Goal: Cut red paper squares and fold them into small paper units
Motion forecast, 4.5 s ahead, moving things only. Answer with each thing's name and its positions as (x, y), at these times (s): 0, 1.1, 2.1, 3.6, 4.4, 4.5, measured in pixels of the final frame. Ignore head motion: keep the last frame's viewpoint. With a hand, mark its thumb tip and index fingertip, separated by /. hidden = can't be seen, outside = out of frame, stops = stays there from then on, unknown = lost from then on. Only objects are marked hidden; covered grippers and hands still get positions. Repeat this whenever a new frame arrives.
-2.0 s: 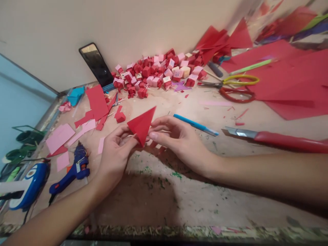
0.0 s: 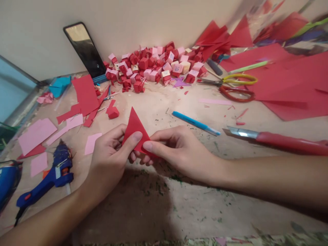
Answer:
small red paper square: (136, 132) (146, 146) (142, 130) (133, 123) (142, 127) (143, 129)
left hand: (143, 131)/(140, 145) (152, 141)/(147, 153) (144, 135)/(148, 135) (143, 134)/(142, 138) (138, 131)/(129, 136) (133, 129)/(120, 125)
right hand: (137, 149)/(144, 162) (143, 131)/(147, 139) (144, 134)/(142, 125) (143, 132)/(135, 131) (148, 138)/(139, 132) (149, 139)/(140, 133)

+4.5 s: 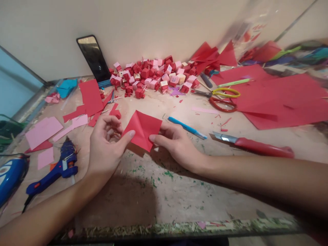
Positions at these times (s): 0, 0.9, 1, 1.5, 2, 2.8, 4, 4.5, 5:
small red paper square: (142, 130) (143, 126) (141, 124) (145, 129) (146, 132) (147, 135) (147, 136) (147, 139) (146, 143)
left hand: (134, 130)/(123, 126) (142, 137)/(145, 139) (140, 135)/(143, 136) (141, 136)/(143, 138) (147, 137)/(140, 129) (143, 133)/(143, 136) (144, 135)/(145, 138) (142, 135)/(145, 142) (143, 137)/(142, 148)
right hand: (147, 139)/(140, 134) (142, 141)/(138, 127) (140, 143)/(137, 127) (140, 140)/(138, 134) (142, 139)/(139, 134) (141, 134)/(143, 138) (139, 137)/(144, 141) (141, 134)/(147, 142) (141, 137)/(146, 143)

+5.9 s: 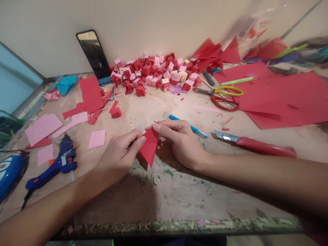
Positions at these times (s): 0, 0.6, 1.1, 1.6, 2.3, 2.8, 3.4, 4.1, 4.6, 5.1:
small red paper square: (149, 146) (150, 148) (145, 137) (141, 134) (137, 129) (121, 119) (148, 137) (147, 143) (147, 146) (142, 136)
left hand: (145, 137)/(142, 148) (145, 139)/(144, 151) (141, 132)/(140, 143) (137, 129)/(135, 141) (130, 124)/(130, 136) (112, 114)/(114, 124) (145, 141)/(148, 133) (147, 137)/(141, 151) (148, 140)/(141, 153) (143, 133)/(141, 143)
right hand: (149, 125)/(154, 137) (154, 119)/(150, 127) (140, 135)/(154, 151) (138, 138)/(153, 155) (137, 141)/(140, 153) (138, 139)/(142, 153) (147, 126)/(151, 135) (144, 131)/(148, 139) (149, 128)/(153, 138) (142, 133)/(147, 143)

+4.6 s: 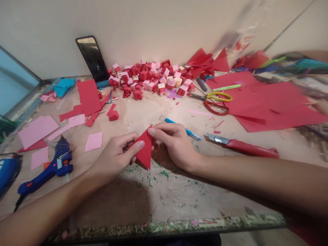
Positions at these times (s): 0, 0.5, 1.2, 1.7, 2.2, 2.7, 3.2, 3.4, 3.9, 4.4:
small red paper square: (144, 148) (139, 138) (138, 131) (137, 123) (133, 121) (134, 126) (144, 128) (145, 128) (143, 133) (142, 131)
left hand: (144, 142)/(138, 154) (139, 135)/(138, 145) (133, 128)/(132, 138) (128, 125)/(129, 134) (123, 123)/(124, 130) (134, 129)/(133, 135) (141, 136)/(139, 140) (143, 138)/(137, 138) (137, 133)/(133, 134) (133, 130)/(126, 128)
right hand: (145, 130)/(149, 140) (139, 136)/(144, 145) (137, 138)/(144, 151) (137, 136)/(144, 149) (136, 140)/(143, 153) (136, 137)/(138, 127) (135, 139)/(134, 126) (136, 141)/(133, 125) (142, 133)/(139, 131) (145, 132)/(144, 135)

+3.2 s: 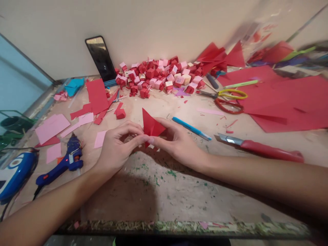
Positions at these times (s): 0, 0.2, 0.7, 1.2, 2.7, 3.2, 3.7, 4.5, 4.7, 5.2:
small red paper square: (152, 127) (152, 127) (151, 132) (149, 130) (150, 130) (149, 130) (146, 132) (146, 136) (146, 137) (147, 139)
left hand: (148, 135)/(146, 139) (150, 137)/(144, 137) (145, 131)/(140, 133) (140, 129)/(133, 127) unknown
right hand: (143, 138)/(141, 125) (143, 140)/(141, 123) (149, 132)/(146, 130) (152, 131)/(151, 134) (152, 129)/(150, 134) (152, 131)/(151, 137) (148, 139)/(143, 140) (148, 134)/(142, 125) (148, 134)/(143, 127) (145, 136)/(143, 140)

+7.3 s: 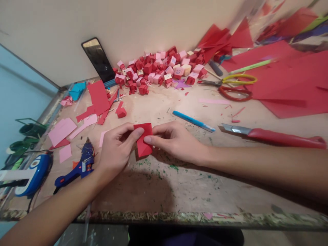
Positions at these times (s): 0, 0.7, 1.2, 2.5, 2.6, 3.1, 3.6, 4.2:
small red paper square: (143, 139) (142, 139) (142, 138) (145, 145) (145, 145) (144, 149) stops
left hand: (142, 128)/(141, 138) (141, 128)/(140, 136) (141, 128)/(140, 137) (146, 132)/(144, 141) (146, 132)/(146, 141) (147, 135)/(146, 144) (148, 137)/(145, 146) (145, 134)/(144, 143)
right hand: (142, 138)/(148, 148) (140, 139)/(150, 152) (139, 143)/(147, 156) (141, 140)/(158, 155) (140, 140)/(158, 156) (143, 137)/(160, 154) (144, 140)/(162, 153) (143, 131)/(158, 150)

